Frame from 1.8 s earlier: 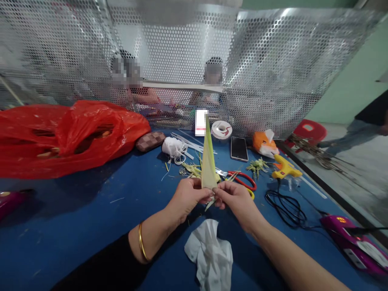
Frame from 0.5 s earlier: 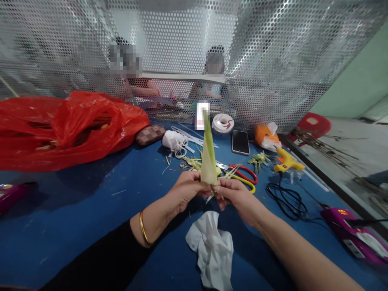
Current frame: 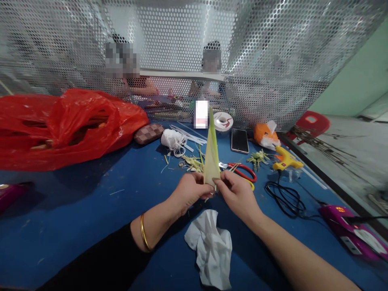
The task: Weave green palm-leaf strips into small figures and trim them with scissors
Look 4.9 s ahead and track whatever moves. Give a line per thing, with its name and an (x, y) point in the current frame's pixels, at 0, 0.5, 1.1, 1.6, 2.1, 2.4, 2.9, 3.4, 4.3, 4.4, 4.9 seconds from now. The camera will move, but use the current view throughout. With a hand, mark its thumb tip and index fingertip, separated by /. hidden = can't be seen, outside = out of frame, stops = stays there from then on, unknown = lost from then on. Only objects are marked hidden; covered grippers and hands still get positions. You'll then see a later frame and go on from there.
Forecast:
wide tapered palm leaf: (212, 155) (212, 156) (214, 161) (217, 160) (221, 162) (220, 160) (221, 162) (222, 165) (196, 151) (193, 151) (198, 167)
left hand: (215, 189)/(216, 183) (210, 184)/(214, 180) (208, 185)/(212, 185) (210, 180)/(211, 182) (210, 181)/(210, 186) (212, 179)/(211, 186) (209, 180)/(208, 187) (212, 179)/(208, 187) (192, 163)/(190, 170) (193, 163)/(192, 168) (207, 172)/(208, 170)
right hand: (216, 180)/(221, 188) (210, 181)/(219, 192) (217, 179)/(221, 187) (213, 181)/(216, 189) (215, 177)/(222, 187) (216, 177)/(220, 187) (215, 176)/(219, 183) (219, 177)/(222, 187) (233, 201)/(231, 211) (243, 197)/(241, 210) (226, 169)/(229, 167)

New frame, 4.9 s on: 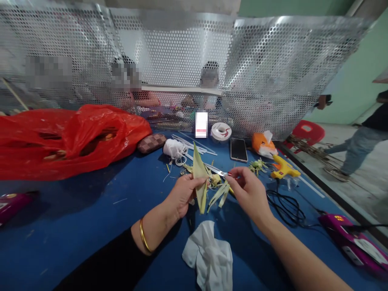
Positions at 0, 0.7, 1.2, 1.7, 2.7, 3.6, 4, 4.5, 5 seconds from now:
wide tapered palm leaf: (199, 175) (209, 167) (200, 167) (201, 167) (219, 166) (224, 165) (218, 169) (215, 164) (227, 176)
left hand: (208, 180)/(209, 178) (215, 196)/(218, 190) (215, 196)/(215, 190) (215, 199)/(216, 192) (214, 193)/(215, 195) (217, 187)/(218, 189) (214, 186)/(213, 192) (208, 181)/(207, 187) (215, 190)/(217, 193)
right hand: (226, 177)/(229, 176) (215, 186)/(217, 192) (211, 189)/(216, 195) (211, 191)/(217, 199) (215, 187)/(220, 197) (214, 190)/(218, 200) (208, 197)/(217, 207) (210, 197)/(219, 210) (221, 183)/(226, 193)

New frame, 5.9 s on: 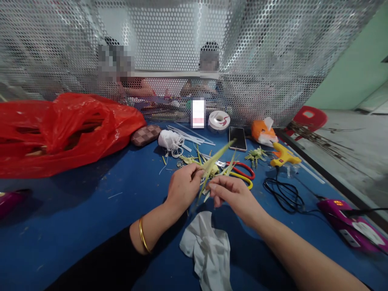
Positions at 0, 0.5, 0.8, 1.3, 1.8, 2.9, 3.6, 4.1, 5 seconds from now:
wide tapered palm leaf: (214, 160) (228, 166) (223, 170) (218, 170) (204, 165) (158, 150) (146, 162) stops
bunch of narrow palm-leaf strips: (223, 173) (223, 173) (223, 173) (197, 215) (203, 223) (229, 178) (219, 184) (221, 185) (213, 166)
left hand: (201, 172)/(202, 179) (205, 175)/(207, 180) (210, 176)/(212, 179) (203, 170)/(206, 174) (194, 164)/(198, 167) (156, 153)/(154, 151) (216, 199)/(212, 190) (216, 201)/(214, 193) (213, 187)/(209, 172)
right hand: (208, 183)/(212, 193) (220, 169)/(225, 179) (214, 175)/(217, 187) (211, 181)/(215, 193) (202, 209)/(206, 213) (231, 159)/(236, 167) (224, 162)/(229, 167) (225, 165)/(228, 164) (210, 157)/(205, 150)

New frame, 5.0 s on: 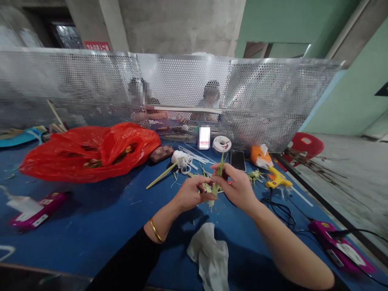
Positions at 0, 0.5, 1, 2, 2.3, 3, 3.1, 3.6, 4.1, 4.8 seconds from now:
bunch of narrow palm-leaf strips: (216, 181) (214, 180) (216, 181) (217, 181) (212, 182) (192, 170) (198, 167) (203, 183) (208, 182) (209, 184)
left hand: (216, 197)/(213, 186) (218, 201)/(207, 202) (217, 199)/(205, 201) (215, 199)/(206, 200) (218, 198)/(212, 202) (206, 178)/(205, 183) (206, 179)/(204, 183) (206, 184)/(209, 182) (207, 184)/(211, 190) (204, 188)/(214, 189)
right hand: (214, 174)/(211, 169) (211, 182)/(208, 175) (211, 181)/(208, 177) (213, 178)/(211, 176) (215, 171)/(214, 168) (203, 185)/(207, 191) (209, 180)/(212, 186) (212, 184)/(211, 180) (219, 182)/(216, 179) (218, 185)/(214, 180)

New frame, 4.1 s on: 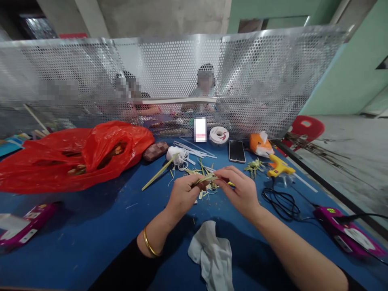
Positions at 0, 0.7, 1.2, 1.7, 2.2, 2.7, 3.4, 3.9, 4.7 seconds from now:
bunch of narrow palm-leaf strips: (205, 179) (206, 182) (205, 182) (208, 180) (209, 180) (209, 179) (208, 180) (208, 180) (195, 163)
left hand: (204, 182)/(209, 188) (202, 186)/(213, 186) (208, 183)/(210, 190) (207, 178)/(211, 183) (208, 179)/(213, 182) (208, 180)/(214, 181) (208, 181)/(214, 180) (206, 180)/(210, 192) (202, 183)/(203, 185)
right hand: (217, 179)/(213, 176) (216, 182)/(211, 178) (218, 181)/(213, 181) (221, 179)/(216, 181) (219, 179)/(214, 181) (218, 178)/(215, 177) (217, 179)/(211, 180) (215, 179)/(210, 178) (224, 166)/(225, 169)

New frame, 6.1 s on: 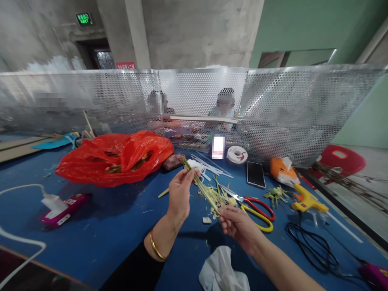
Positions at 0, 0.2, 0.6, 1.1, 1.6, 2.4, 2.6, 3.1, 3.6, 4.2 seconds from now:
bunch of narrow palm-leaf strips: (202, 188) (202, 190) (227, 193) (235, 199) (236, 198) (231, 197) (230, 197) (227, 194) (199, 169) (199, 178)
left hand: (196, 170)/(197, 173) (198, 171)/(199, 175) (228, 197)/(224, 206) (235, 206)/(235, 217) (234, 206)/(235, 213) (230, 202)/(229, 209) (227, 201)/(227, 208) (224, 197)/(223, 205) (197, 174)/(199, 178) (203, 178)/(205, 184)
right hand: (217, 208)/(221, 213) (214, 213)/(217, 218) (227, 202)/(224, 199) (233, 203)/(232, 203) (232, 201)/(240, 211) (233, 201)/(232, 196) (232, 199)/(233, 197) (234, 197)/(231, 196) (229, 205)/(222, 200) (228, 202)/(226, 206)

